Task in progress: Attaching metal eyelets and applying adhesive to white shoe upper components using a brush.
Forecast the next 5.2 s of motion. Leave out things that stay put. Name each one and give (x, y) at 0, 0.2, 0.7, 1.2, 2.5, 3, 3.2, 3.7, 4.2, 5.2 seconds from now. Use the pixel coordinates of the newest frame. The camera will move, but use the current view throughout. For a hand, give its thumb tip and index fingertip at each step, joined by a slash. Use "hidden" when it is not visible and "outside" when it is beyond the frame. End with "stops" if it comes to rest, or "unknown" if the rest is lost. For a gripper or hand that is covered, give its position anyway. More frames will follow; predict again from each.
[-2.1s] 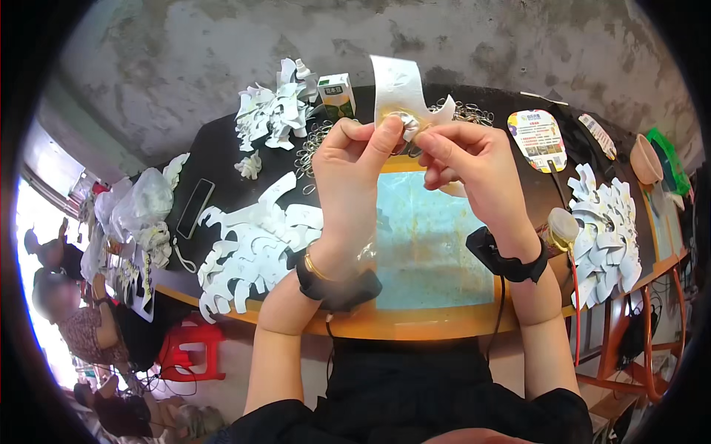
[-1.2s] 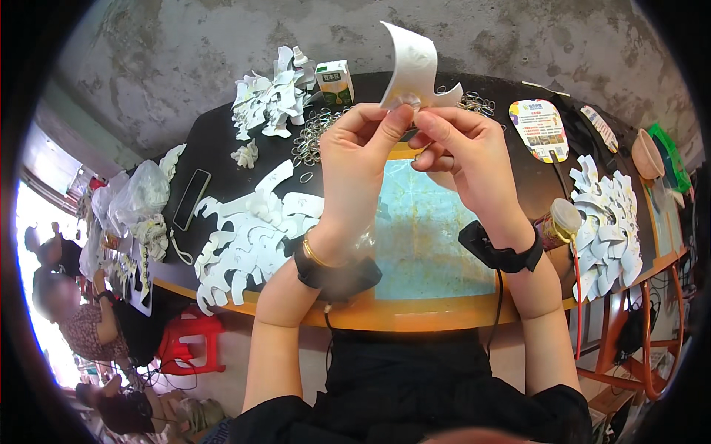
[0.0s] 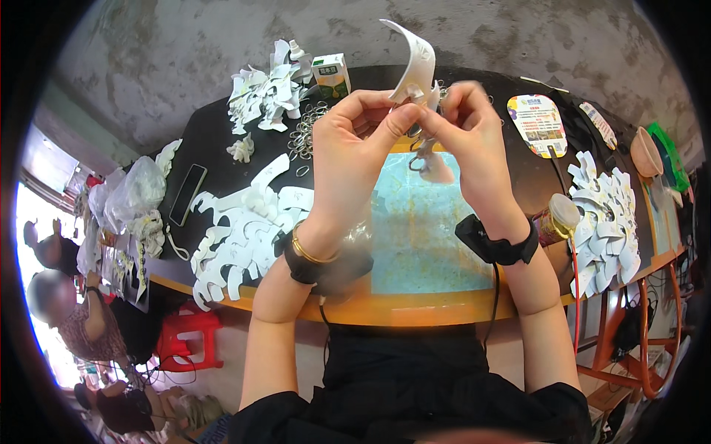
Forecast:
white shoe upper piece with metal loops: (423, 113) (430, 113) (445, 148) (451, 161) (440, 156) (436, 165) (436, 163) (436, 160) (433, 155) (435, 137)
left hand: (405, 104)/(404, 104) (410, 110)/(409, 108) (418, 126)/(403, 114) (407, 144)/(412, 122) (397, 136)/(397, 126) (399, 155)/(391, 149) (400, 151)/(389, 144) (398, 137)/(388, 134) (405, 130)/(381, 116) (416, 126)/(409, 115)
right hand: (415, 115)/(422, 114) (420, 115)/(420, 78) (424, 136)/(429, 142) (435, 158)/(427, 148) (418, 141)/(434, 147) (420, 165)/(432, 155) (419, 158)/(437, 151) (413, 145)/(423, 150) (415, 137)/(410, 134) (444, 91)/(417, 108)

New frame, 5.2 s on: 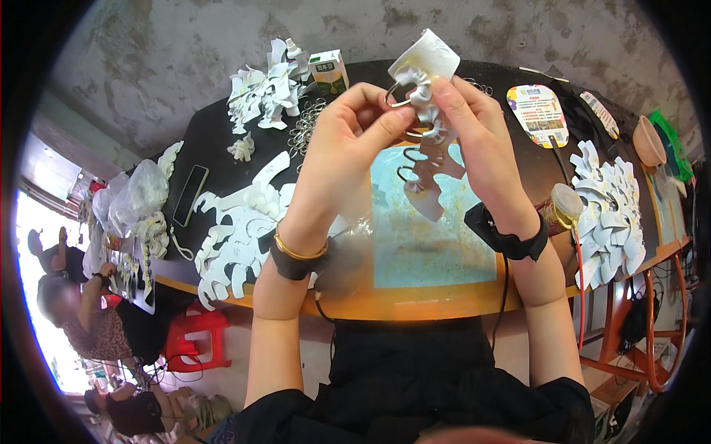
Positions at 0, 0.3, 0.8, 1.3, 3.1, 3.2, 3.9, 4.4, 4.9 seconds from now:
white shoe upper piece with metal loops: (431, 128) (428, 134) (419, 140) (413, 114) (421, 132) (423, 131) (453, 226) (395, 298) (383, 285)
left hand: (411, 117)/(404, 106) (391, 100)/(404, 82) (393, 100)/(397, 102) (394, 99)/(398, 101) (403, 101)/(402, 106) (405, 100)/(403, 106) (417, 247)/(418, 222) (389, 269)/(404, 262) (403, 296)/(404, 287)
right hand: (437, 81)/(411, 99) (427, 84)/(412, 99) (410, 106)/(414, 117) (422, 106)/(428, 99) (415, 103)/(444, 31) (417, 100)/(447, 29) (582, 112)/(607, 71) (416, 320)/(410, 309) (431, 315)/(421, 301)

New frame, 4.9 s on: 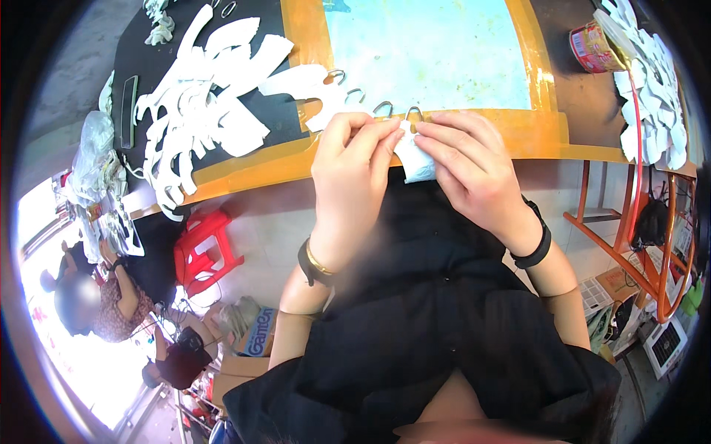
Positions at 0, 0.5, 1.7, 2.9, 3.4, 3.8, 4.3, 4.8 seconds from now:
white shoe upper piece with metal loops: (361, 120) (361, 124) (358, 125) (352, 103) (359, 123) (360, 117) stops
left hand: (394, 134)/(394, 120) (404, 134)/(397, 120) (400, 144)/(401, 130) (405, 127)/(407, 123) (393, 140)/(397, 127) (388, 134)/(390, 107) (382, 139)/(390, 115) (375, 140)/(390, 122)
right hand: (441, 160)/(422, 138) (435, 163)/(419, 140) (490, 191)/(479, 190) (454, 116)/(447, 107) (500, 160)/(495, 156) (427, 168)/(416, 146) (420, 164)/(405, 135) (443, 168)/(428, 132)

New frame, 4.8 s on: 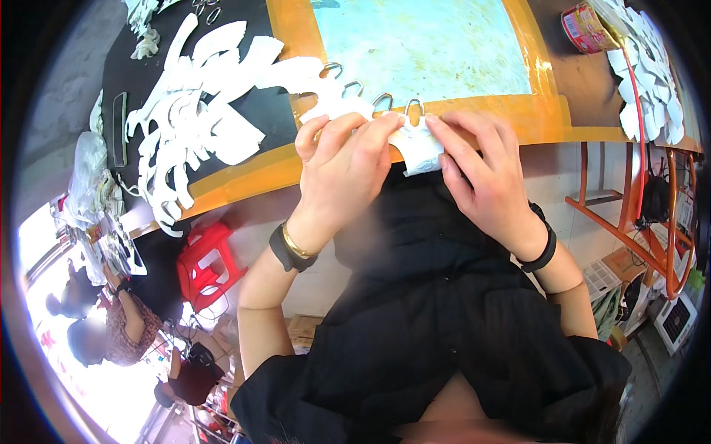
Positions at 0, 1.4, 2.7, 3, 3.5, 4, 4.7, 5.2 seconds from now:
white shoe upper piece with metal loops: (355, 113) (359, 110) (444, 123) (424, 125) (431, 124) (420, 127) stops
left hand: (376, 136)/(392, 116) (395, 154)/(404, 141) (415, 151)/(416, 142) (397, 143)/(396, 134) (416, 138)/(427, 112) (370, 142)/(372, 124) (384, 152)/(396, 139) (382, 148)/(394, 132)
right hand: (448, 160)/(431, 124) (435, 179)/(420, 150) (490, 129)/(484, 111) (452, 146)/(443, 120) (453, 147)/(443, 119) (450, 152)/(438, 115) (444, 151)/(436, 136) (434, 148)/(429, 134)

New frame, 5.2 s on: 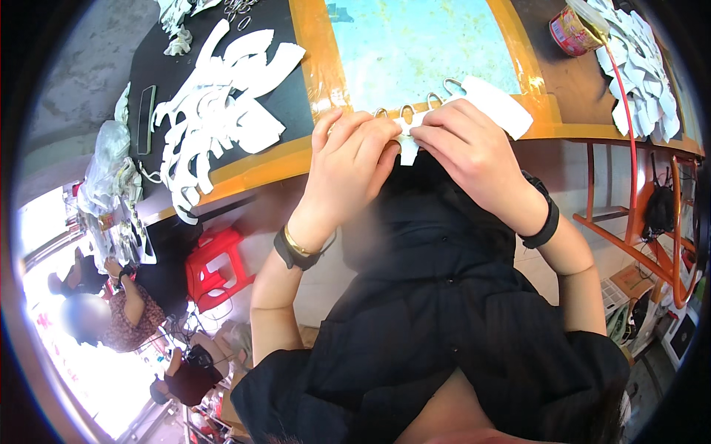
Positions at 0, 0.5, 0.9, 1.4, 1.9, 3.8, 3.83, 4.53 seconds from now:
left hand: (387, 146)/(397, 129) (387, 147)/(396, 133) (400, 141)/(403, 133) (395, 132)/(398, 128) (393, 133)/(396, 127) (382, 146)/(393, 139) (381, 148)/(393, 140) (381, 154)/(396, 138)
right hand: (433, 144)/(427, 130) (424, 140)/(419, 126) (428, 141)/(426, 129) (421, 143)/(426, 130) (423, 135)/(422, 124) (427, 149)/(425, 142) (428, 151)/(424, 142) (423, 164)/(417, 148)

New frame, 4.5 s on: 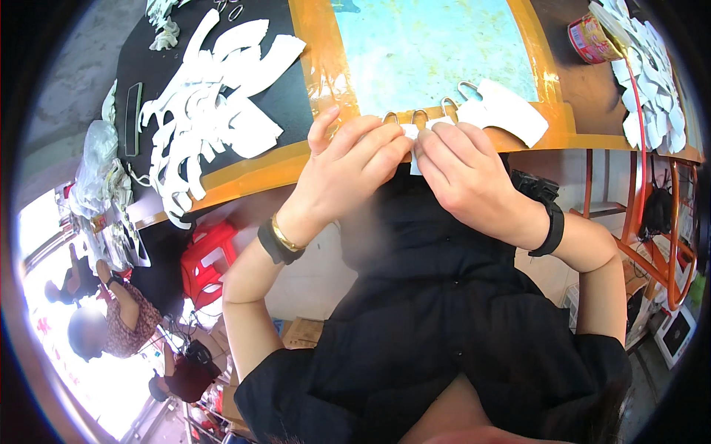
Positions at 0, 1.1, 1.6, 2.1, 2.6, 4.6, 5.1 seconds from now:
white shoe upper piece with metal loops: (428, 131) (418, 134) (423, 142) (421, 124) (409, 138) hidden hidden
curved white notched shoe strip: hidden hidden hidden hidden hidden (194, 53) outside
left hand: (386, 157)/(404, 141) (369, 161)/(374, 145) (371, 163)/(363, 142) (368, 164)/(371, 155) (361, 161)/(374, 163) (204, 82)/(211, 67) outside
right hand: (431, 170)/(426, 153) (423, 173)/(407, 145) (397, 180)/(387, 146) (409, 133)/(393, 108) (398, 152)/(386, 128) unknown

